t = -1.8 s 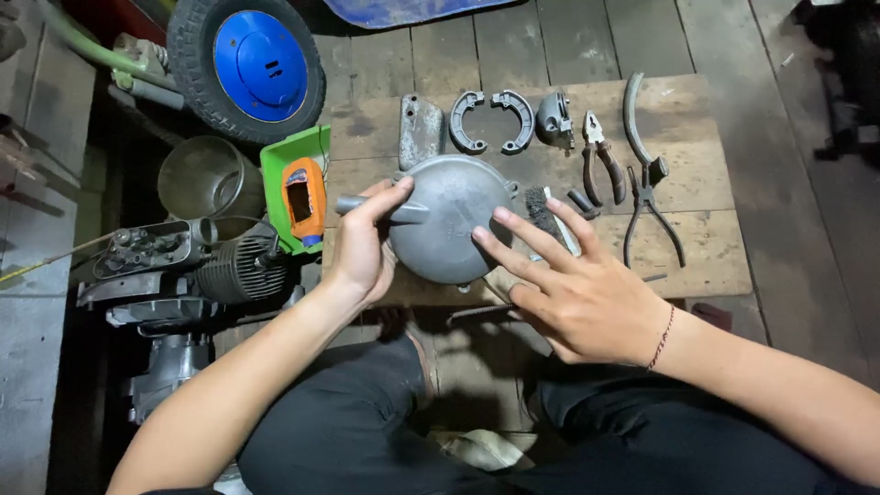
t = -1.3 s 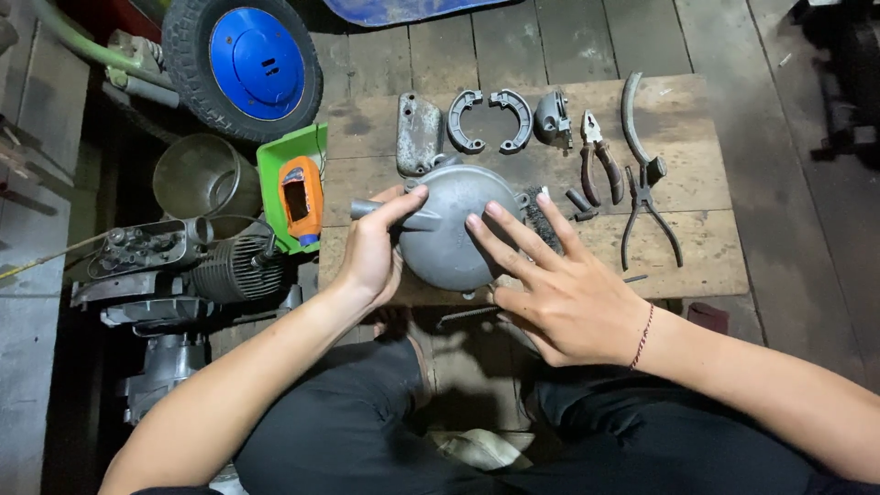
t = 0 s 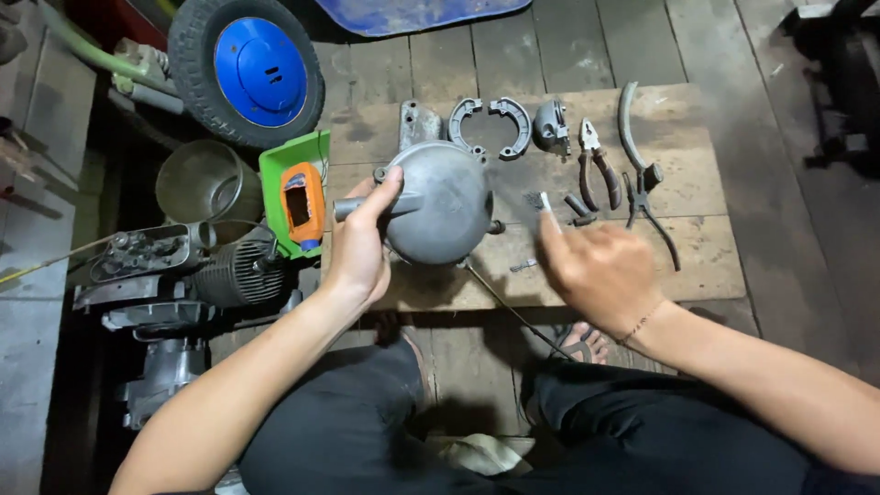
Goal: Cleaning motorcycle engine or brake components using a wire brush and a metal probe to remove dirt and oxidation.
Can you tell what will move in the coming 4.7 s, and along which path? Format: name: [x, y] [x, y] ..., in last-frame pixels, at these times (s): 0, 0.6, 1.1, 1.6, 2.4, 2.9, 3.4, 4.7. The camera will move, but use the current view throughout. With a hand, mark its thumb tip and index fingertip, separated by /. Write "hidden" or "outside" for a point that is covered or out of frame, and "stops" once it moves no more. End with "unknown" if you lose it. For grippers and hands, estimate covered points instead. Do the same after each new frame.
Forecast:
round gray metal engine cover: [437, 203] [437, 201] [439, 206] [441, 208] [440, 211] [442, 211] [439, 208] [490, 193]
red-handled wire brush: [542, 208] [542, 208] [542, 208] [542, 208] [542, 208] [542, 208] [542, 208] [573, 234]
dark tapered metal scraper: [520, 209] [522, 197] [513, 205] [516, 203] [510, 225] [510, 221] [642, 150] [575, 229]
left hand: [391, 166]/[390, 177] [387, 161]/[388, 168] [397, 166]/[399, 178] [397, 167]/[402, 187] [399, 167]/[402, 188] [407, 173]/[409, 193] [390, 175]/[410, 188] [500, 147]/[477, 166]
right hand: [555, 241]/[543, 213] [557, 215]/[549, 196] [553, 234]/[546, 211] [552, 232]/[550, 215] [546, 244]/[540, 227] [551, 251]/[535, 230] [651, 172]/[666, 161] [604, 275]/[625, 273]

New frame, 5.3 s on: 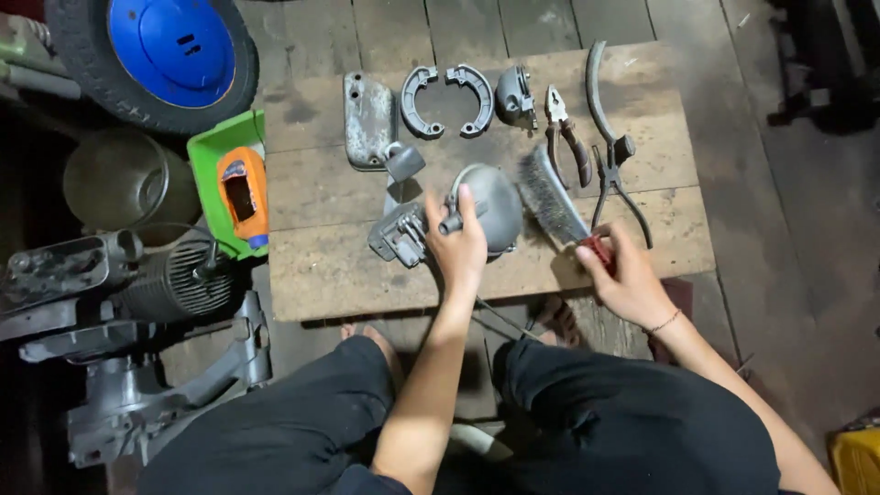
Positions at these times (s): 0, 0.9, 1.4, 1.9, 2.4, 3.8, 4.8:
red-handled wire brush: [567, 213] [505, 192] [500, 183] [503, 179] [510, 189] [537, 228] [524, 224]
left hand: [465, 190]/[439, 186] [454, 204]/[446, 196] [450, 206]/[445, 198] [442, 203]/[439, 197] [443, 202]/[442, 202] [469, 224]/[453, 200] [474, 223]/[458, 200]
right hand: [580, 254]/[589, 235] [538, 227]/[547, 247] [531, 220]/[545, 238] [531, 218]/[539, 232] [535, 227]/[547, 243] [578, 268]/[582, 271] [569, 259]/[575, 277]

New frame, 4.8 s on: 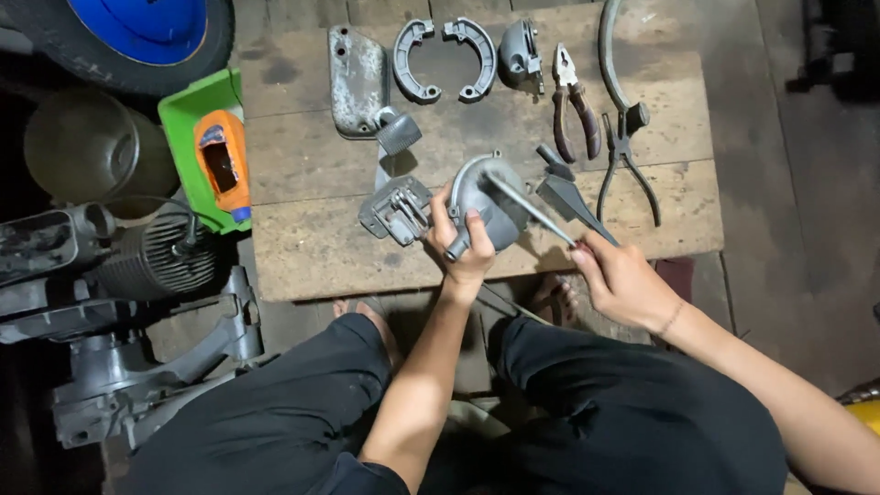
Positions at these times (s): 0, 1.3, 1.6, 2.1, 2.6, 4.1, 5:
red-handled wire brush: [539, 217] [543, 202] [536, 184] [534, 183] [536, 196] [576, 130] [570, 135]
left hand: [477, 206]/[460, 180] [482, 218]/[465, 184] [490, 220]/[469, 184] [484, 220]/[465, 185] [481, 221]/[464, 185] [479, 220]/[465, 182] [481, 192]/[444, 168]
right hand: [578, 248]/[582, 266] [575, 236]/[558, 251] [570, 218]/[569, 251] [568, 218]/[555, 238] [566, 229]/[566, 257] [606, 161]/[572, 198] [604, 163]/[570, 199]

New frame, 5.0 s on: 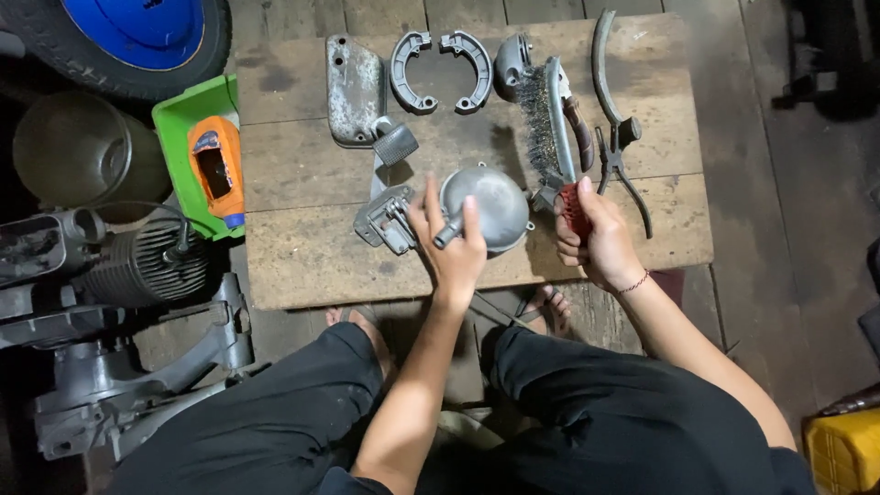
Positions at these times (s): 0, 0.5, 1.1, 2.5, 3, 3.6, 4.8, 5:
round gray metal engine cover: [484, 210] [492, 208] [464, 193] [491, 205] stops
red-handled wire brush: [558, 146] [552, 158] [534, 174] [565, 175] [532, 198] [520, 174] [499, 179] [538, 232]
small silver metal clip: hidden hidden [490, 237] hidden [597, 193] stops
left hand: [471, 200]/[435, 175] [495, 218]/[485, 194] [447, 199]/[439, 174] [521, 296]/[503, 209] [510, 252]/[465, 181] stops
right hand: [590, 173]/[557, 207] [578, 181]/[559, 215] [490, 240]/[517, 223] [580, 218]/[578, 245] [559, 229]/[553, 252] [538, 210]/[544, 232] [525, 212]/[536, 234] [571, 270]/[582, 283]

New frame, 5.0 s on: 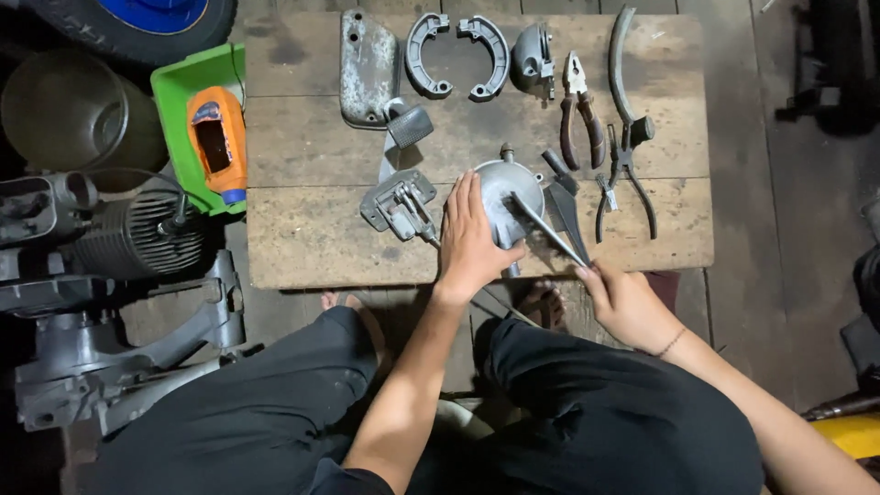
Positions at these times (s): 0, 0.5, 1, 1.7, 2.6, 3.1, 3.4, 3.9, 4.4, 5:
red-handled wire brush: [547, 231] [544, 225] [525, 181] [548, 224] [537, 170] [535, 191] [550, 210] [549, 178] [527, 169] [531, 158]
right hand: [579, 272]/[587, 285] [571, 262]/[577, 277] [546, 222]/[552, 229] [571, 265]/[568, 284] [544, 212]/[545, 249] [556, 228]/[551, 256] [569, 251]/[569, 284] [563, 217]/[564, 257] [548, 202]/[543, 238] [549, 199]/[543, 233]

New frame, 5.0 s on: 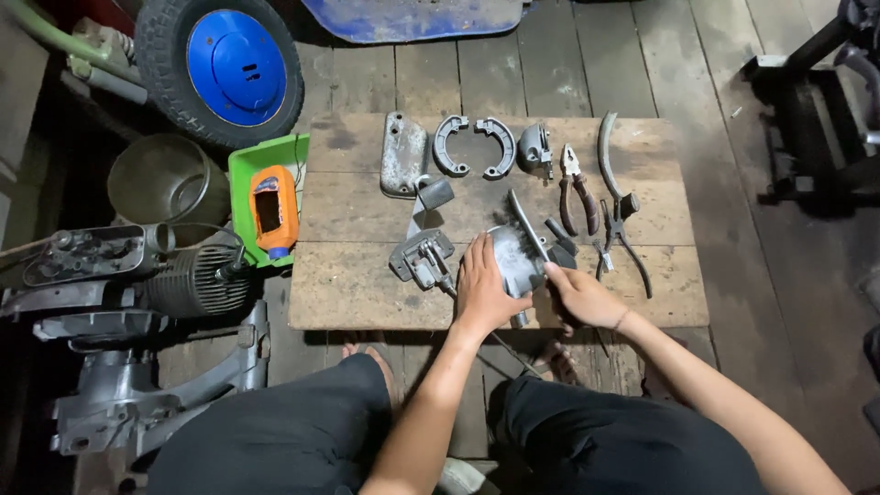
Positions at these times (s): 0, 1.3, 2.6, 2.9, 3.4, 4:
red-handled wire brush: [531, 234] [553, 191] [550, 232] [559, 293] [525, 261] [521, 261]
left hand: [529, 297]/[491, 236] [533, 296]/[494, 229] [535, 314]/[494, 241] [538, 311]/[496, 239] [504, 309]/[491, 242] [501, 307]/[489, 248]
right hand: [548, 267]/[546, 298] [567, 221]/[558, 248] [566, 267]/[556, 291] [574, 322]/[570, 342] [539, 291]/[538, 306] [530, 288]/[529, 306]

